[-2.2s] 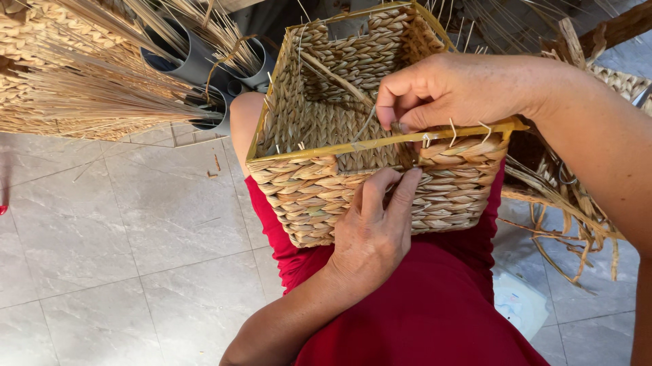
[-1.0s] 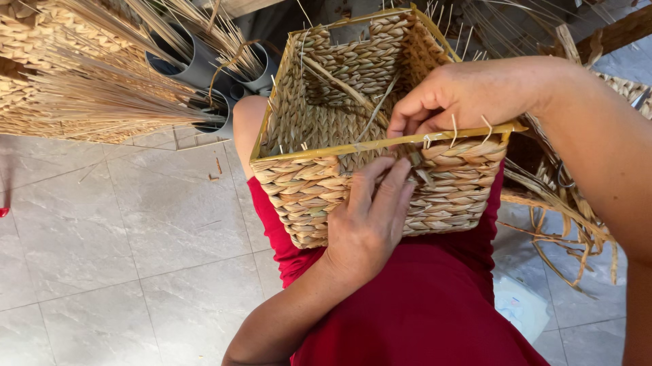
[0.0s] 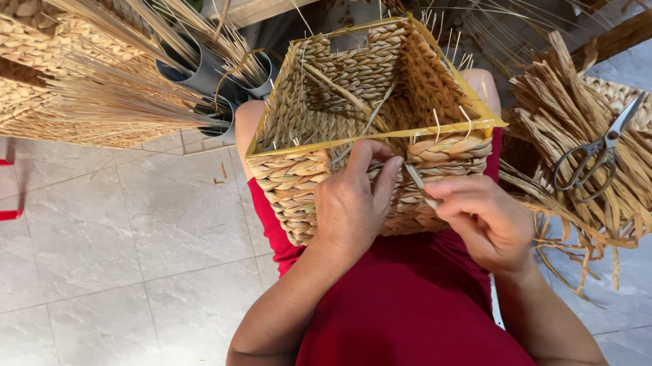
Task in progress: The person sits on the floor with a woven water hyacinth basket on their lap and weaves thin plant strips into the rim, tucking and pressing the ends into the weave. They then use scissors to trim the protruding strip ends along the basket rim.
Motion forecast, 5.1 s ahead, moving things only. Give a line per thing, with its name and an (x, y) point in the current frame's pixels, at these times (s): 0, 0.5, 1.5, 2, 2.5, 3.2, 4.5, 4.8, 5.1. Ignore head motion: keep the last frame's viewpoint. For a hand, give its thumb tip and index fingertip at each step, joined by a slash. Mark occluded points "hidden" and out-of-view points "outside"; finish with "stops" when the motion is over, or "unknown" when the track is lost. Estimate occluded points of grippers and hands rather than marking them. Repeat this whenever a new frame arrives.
thin water hyacinth weaving strip: (420, 183) (422, 184) (399, 152) (400, 153) (407, 149) (402, 146) (410, 165) (420, 182) (421, 178)
left hand: (396, 160)/(384, 156) (377, 182)/(397, 161) (396, 169)/(384, 158) (392, 174)/(384, 167) (391, 197)/(409, 166) (391, 201)/(412, 167) (409, 193)/(431, 166) (422, 206)/(423, 199) (424, 217)/(425, 203)
right hand: (440, 208)/(444, 206) (457, 197)/(462, 199) (398, 146)/(386, 147) (410, 139)/(389, 133) (409, 129)/(405, 132) (401, 131)/(391, 131) (438, 152)/(413, 153) (486, 110)/(478, 96) (432, 203)/(422, 188)

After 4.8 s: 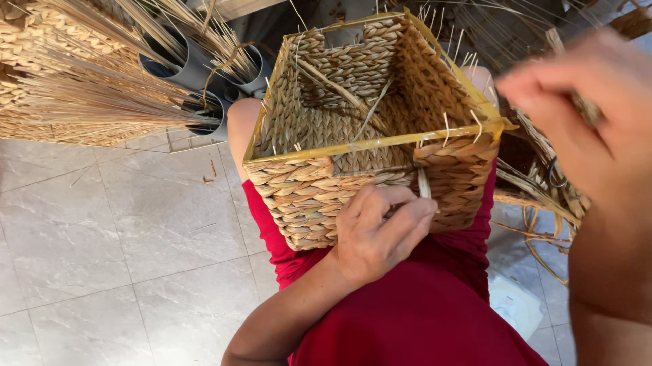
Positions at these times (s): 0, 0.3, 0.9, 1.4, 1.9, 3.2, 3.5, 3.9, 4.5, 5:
thin water hyacinth weaving strip: (424, 183) (424, 179) (434, 188) (432, 177) (421, 177) (395, 166) (393, 165) (392, 170) (383, 171) (384, 170)
left hand: (426, 207)/(428, 201) (428, 219)/(431, 206) (388, 180)/(384, 144) (391, 175)/(392, 166) (389, 181)/(387, 169) (398, 144)/(400, 146) (376, 143)/(392, 153) (385, 169)/(396, 171) (379, 168)/(388, 173) (379, 167)/(391, 173)
right hand: (493, 111)/(485, 97) (434, 203)/(424, 189) (442, 208)/(434, 200) (440, 193)/(443, 184) (422, 191)/(436, 180) (404, 187)/(399, 176) (403, 189)/(405, 178) (398, 189)/(398, 176) (390, 185)/(394, 176) (395, 187)/(396, 174)

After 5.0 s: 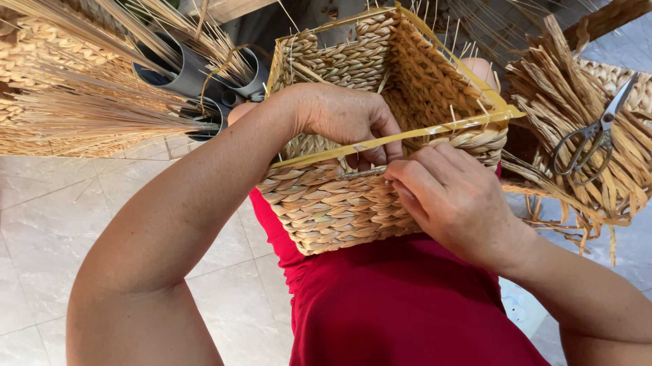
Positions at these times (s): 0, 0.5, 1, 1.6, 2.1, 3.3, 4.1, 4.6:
left hand: (380, 165)/(392, 170) (383, 165)/(388, 167) (376, 163)/(390, 167) (386, 168)/(393, 170) (383, 171)/(387, 174) (371, 171)/(381, 172) (365, 169)/(372, 170) (377, 169)/(388, 167)
right hand: (397, 185)/(398, 172) (408, 182)/(411, 176) (404, 190)/(398, 172) (402, 180)/(404, 168) (395, 180)/(398, 171) (393, 185)/(387, 170) (475, 161)/(473, 162) (470, 163)/(469, 164)

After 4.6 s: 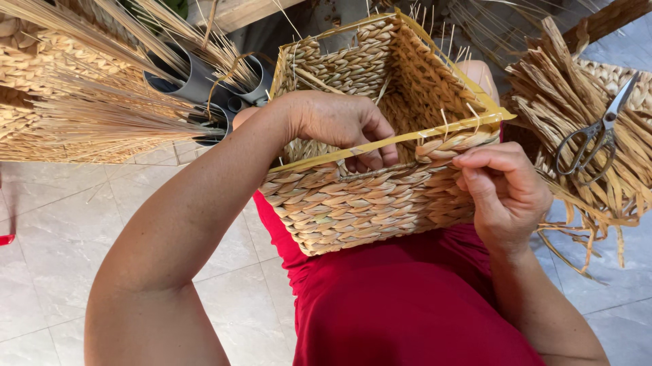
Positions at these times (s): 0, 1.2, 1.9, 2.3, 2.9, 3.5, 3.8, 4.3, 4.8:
woven water hyacinth basket: (373, 140) (372, 140) (372, 141) (371, 141) (378, 141) (369, 139) (378, 137) (369, 129) (359, 132)
dark-handled metal scissors: (605, 124) (605, 124) (605, 124) (605, 124) (605, 124) (613, 124) (602, 122) (614, 130) (514, 104)
thin water hyacinth weaving strip: (387, 168) (387, 166) (384, 164) (387, 162) (395, 156) hidden hidden hidden hidden
left hand: (379, 170)/(390, 168) (382, 162)/(385, 165) (383, 153)/(386, 159) (396, 158)/(396, 161) (311, 106)/(317, 96) (248, 127)/(263, 124) (284, 115)/(293, 104) (283, 177)/(265, 118) (274, 194)/(248, 145)
right hand: (471, 163)/(470, 164) (470, 163)/(470, 165) (473, 161)/(471, 163) (471, 162)/(471, 161) (545, 164)/(544, 162) (572, 139)/(606, 131) (556, 135)/(600, 120) (590, 149)/(595, 134) (502, 142)/(517, 102)

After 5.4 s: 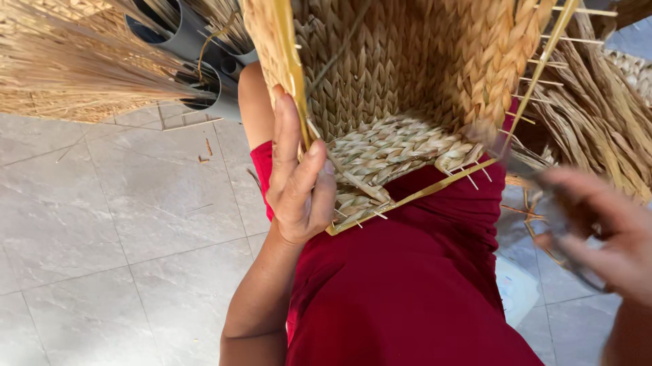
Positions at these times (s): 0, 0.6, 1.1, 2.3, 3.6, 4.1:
woven water hyacinth basket: (397, 91) (395, 92) (393, 94) (400, 32) (402, 85) (403, 91)
dark-handled metal scissors: (540, 188) (461, 187) (453, 185) (530, 118) (485, 205) (468, 208)
left hand: (320, 152)/(323, 143) (318, 156)/(325, 149) (323, 154)/(331, 149) (305, 87)/(303, 12) (353, 191)/(351, 185) (353, 194)/(354, 192)
right hand: (566, 227)/(565, 173) (485, 222)/(468, 172) (478, 220)/(457, 172) (495, 136)/(530, 103) (515, 241)/(487, 182) (497, 248)/(455, 187)

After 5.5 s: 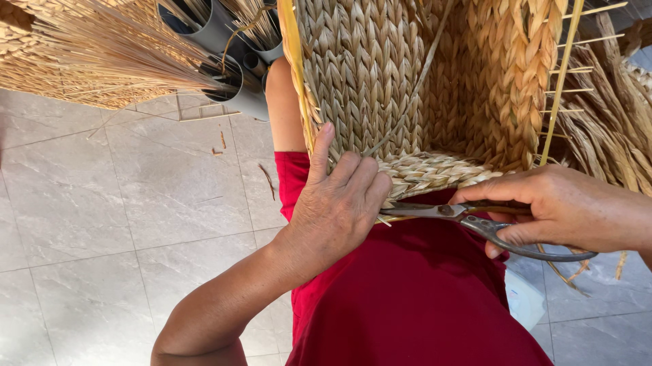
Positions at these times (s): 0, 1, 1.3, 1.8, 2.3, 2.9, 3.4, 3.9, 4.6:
woven water hyacinth basket: (420, 94) (414, 47) (413, 29) (423, 77) (423, 77) (402, 76) (393, 76) (344, 81) (350, 86)
dark-handled metal scissors: (456, 213) (468, 145) (465, 118) (459, 120) (552, 206) outside (580, 155) (454, 158) (454, 167)
dried water hyacinth strip with thick end: hidden (371, 124) (356, 65) (264, 80) (462, 204) outside hidden hidden hidden
left hand: (370, 192)/(372, 185) (355, 120)/(363, 116) (345, 79)/(351, 71) (256, 77)/(250, 73) (485, 210)/(492, 191) (377, 129)/(380, 110) (356, 122)/(357, 114) (284, 138)/(285, 130) (316, 153)/(315, 143)
right hand: (489, 250)/(460, 204) (459, 173)/(481, 134) (454, 144)/(481, 109) (439, 159)/(465, 114) (490, 237)/(526, 189) outside (553, 174)/(581, 148) (437, 187)/(447, 155) (438, 188)/(442, 161)

